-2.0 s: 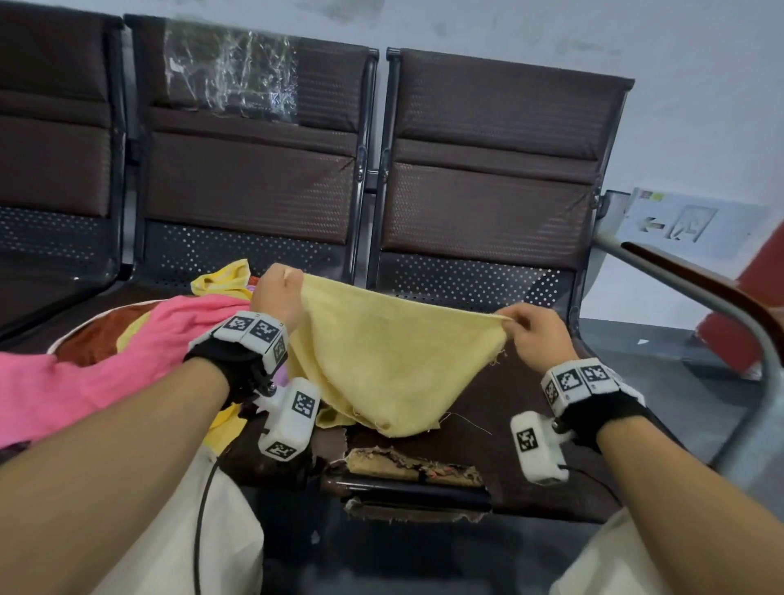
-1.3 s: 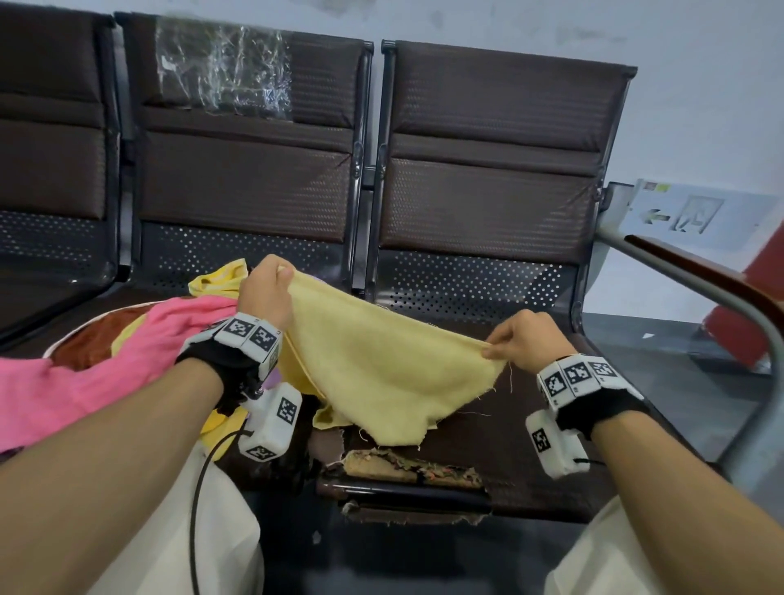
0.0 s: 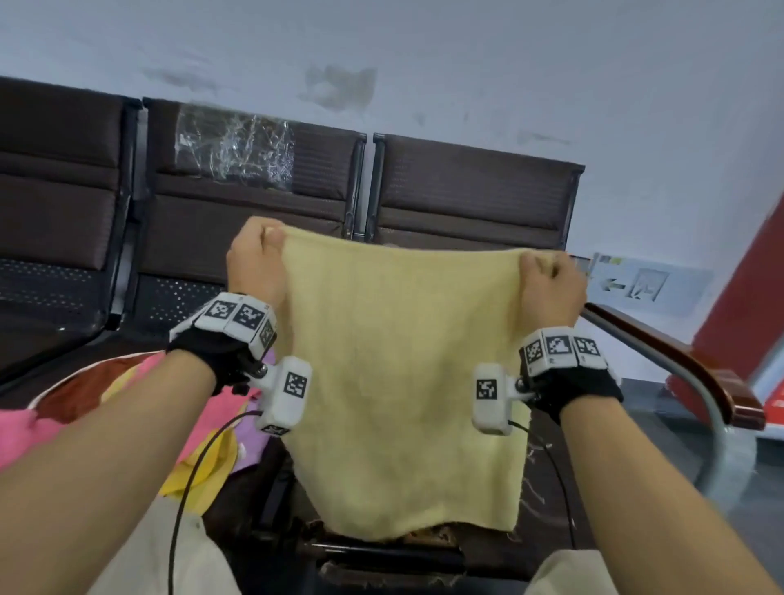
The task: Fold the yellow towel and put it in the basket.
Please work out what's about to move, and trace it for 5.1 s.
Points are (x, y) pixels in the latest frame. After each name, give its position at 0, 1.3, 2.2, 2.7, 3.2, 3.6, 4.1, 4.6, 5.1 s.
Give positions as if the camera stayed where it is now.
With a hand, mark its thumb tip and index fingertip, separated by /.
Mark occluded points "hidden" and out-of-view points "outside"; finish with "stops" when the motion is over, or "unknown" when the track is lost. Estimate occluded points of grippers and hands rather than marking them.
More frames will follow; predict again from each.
pale yellow towel: (402, 383) (394, 463) (388, 460) (381, 463) (390, 383) (392, 258) (400, 488) (387, 480) (384, 467)
left hand: (273, 233)/(285, 232) (388, 359)/(395, 363) (364, 361)/(376, 365) (341, 379)/(357, 381) (335, 257)/(341, 258) (351, 187)/(362, 187) (355, 434)/(375, 430) (347, 414)/(362, 408) (349, 409)/(353, 401)
right hand: (529, 259)/(539, 280) (396, 369)/(396, 369) (418, 400)/(429, 393) (422, 387)/(430, 388) (433, 256)/(427, 255) (450, 199)/(446, 196) (459, 468)/(456, 468) (429, 466)/(435, 444) (424, 429)/(427, 412)

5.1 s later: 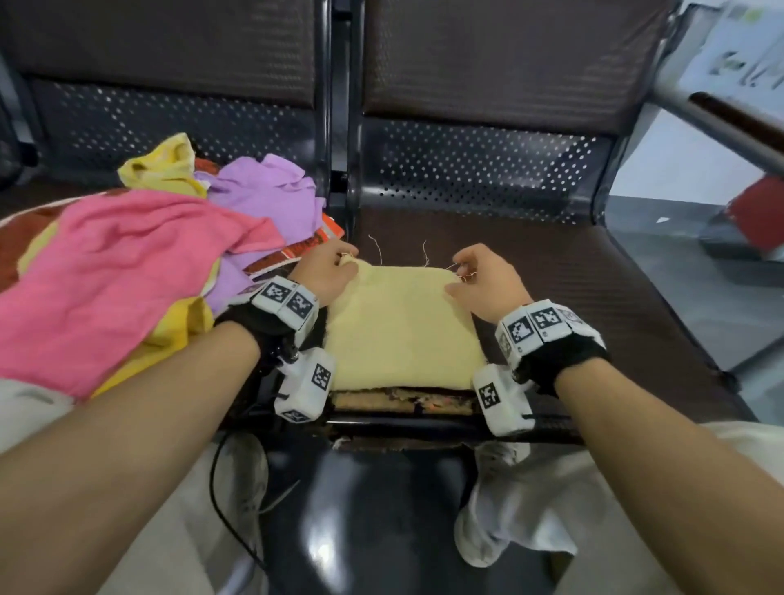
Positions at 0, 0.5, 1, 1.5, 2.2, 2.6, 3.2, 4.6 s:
pale yellow towel: (399, 328) (402, 319) (414, 330) (396, 318) (379, 316) (433, 279) outside outside
left hand: (352, 264)/(356, 251) (400, 382)/(395, 346) (363, 334)/(367, 333) (360, 297)/(355, 304) (354, 310)/(365, 272) (433, 288)/(420, 275) outside outside
right hand: (449, 285)/(452, 264) (451, 368)/(432, 347) (442, 393)/(444, 354) (430, 293)/(434, 272) (403, 277)/(426, 288) (470, 239)/(479, 229) outside outside

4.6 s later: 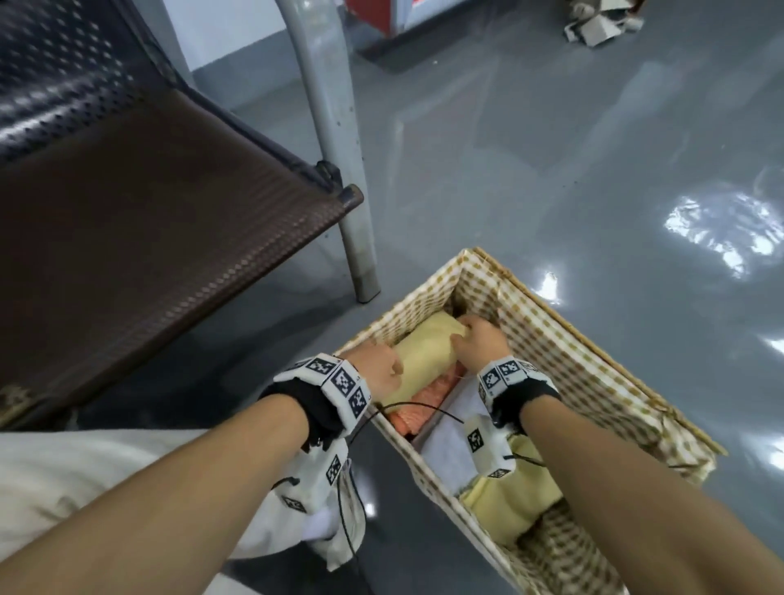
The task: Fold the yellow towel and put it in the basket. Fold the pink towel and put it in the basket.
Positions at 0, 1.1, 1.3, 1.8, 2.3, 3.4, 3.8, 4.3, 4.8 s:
left hand: (396, 371)/(402, 366) outside outside outside unknown
right hand: (454, 335)/(458, 320) outside outside outside outside outside outside/(9, 263) outside outside

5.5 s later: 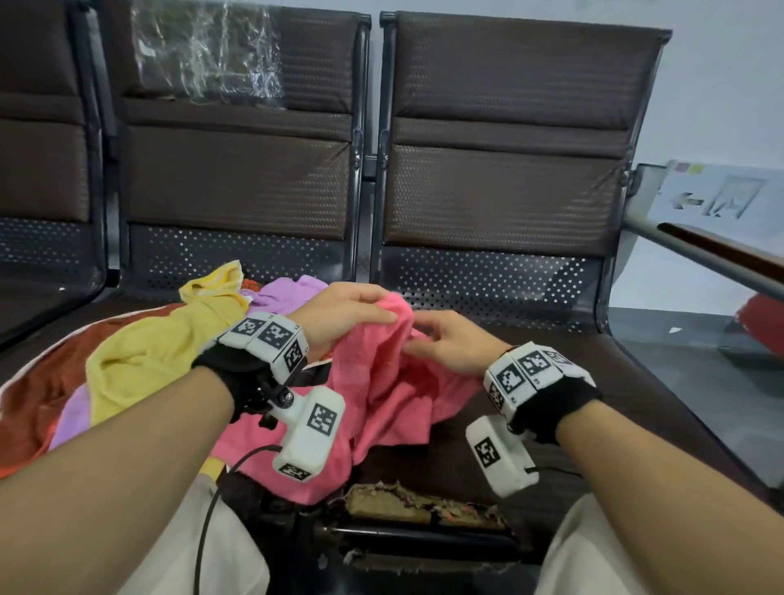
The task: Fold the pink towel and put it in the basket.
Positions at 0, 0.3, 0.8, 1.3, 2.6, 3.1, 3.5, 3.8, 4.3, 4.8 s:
pink towel: (374, 390) (386, 369) (426, 356) (417, 362) (415, 371) (400, 371) (388, 389) (399, 400) (394, 390) (394, 389)
left hand: (395, 322)/(407, 310) (390, 335)/(386, 339) (384, 276)/(389, 289) (364, 270)/(369, 268) (391, 283)/(405, 278) (321, 273)/(339, 269) (279, 289)/(296, 289) (305, 285)/(310, 307) (255, 278)/(270, 282) (250, 299)/(267, 297)
right hand: (401, 343)/(391, 333) (453, 276)/(443, 282) (482, 267)/(482, 264) (437, 314)/(431, 280) (403, 285)/(428, 303) (427, 369)/(457, 365) (501, 384)/(515, 389) (541, 405)/(534, 402) (522, 372)/(544, 388) (522, 367)/(526, 352)

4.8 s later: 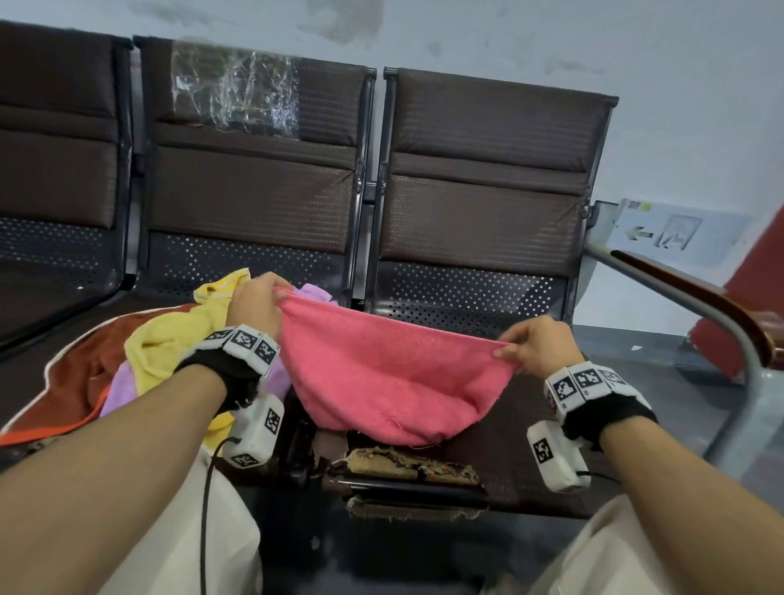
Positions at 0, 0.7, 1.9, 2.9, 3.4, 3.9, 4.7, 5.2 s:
pink towel: (390, 372) (388, 372) (421, 372) (412, 389) (411, 390) (406, 388) (406, 375) (416, 362)
left hand: (276, 294)/(289, 293) (266, 298)/(280, 299) (347, 262)/(351, 258) (409, 312)/(414, 309) (407, 322)/(423, 319) (377, 309)/(394, 310) (379, 275)/(379, 290) (392, 287)/(388, 275)
right hand: (493, 357)/(497, 345) (495, 369)/(508, 363) (512, 291)/(504, 283) (409, 320)/(418, 322) (406, 324)/(417, 327) (440, 353)/(452, 357) (447, 321)/(446, 326) (483, 275)/(481, 278)

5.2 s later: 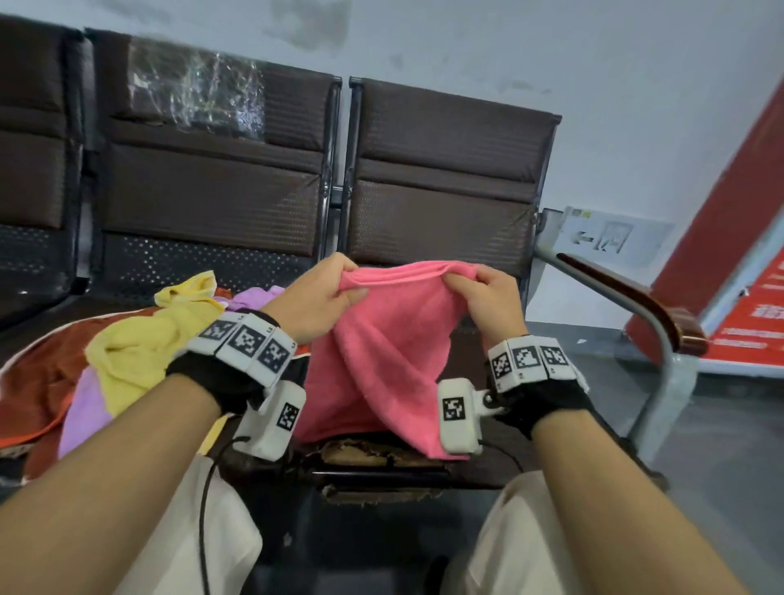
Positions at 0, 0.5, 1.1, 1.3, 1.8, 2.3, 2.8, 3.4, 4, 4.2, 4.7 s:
pink towel: (386, 356) (415, 333) (413, 275) (415, 391) (406, 413) (406, 408) (404, 391) (404, 403) (392, 404) (388, 394) (474, 343)
left hand: (363, 287)/(359, 276) (351, 212)/(348, 207) (376, 243)/(379, 239) (381, 357)/(383, 355) (377, 356)/(375, 359) (375, 365)/(367, 347) (392, 429)/(388, 403) (355, 383)/(350, 387) (354, 381)/(347, 383) (363, 379)/(367, 352) (459, 373)/(455, 350)
right hand: (444, 276)/(442, 279) (453, 189)/(455, 203) (470, 259)/(466, 257) (470, 362)/(464, 359) (435, 403)/(442, 390) (443, 387)/(452, 371) (446, 417)/(431, 408) (448, 403)/(445, 390) (425, 387)/(451, 400) (416, 369)/(424, 378) (512, 304)/(515, 285)

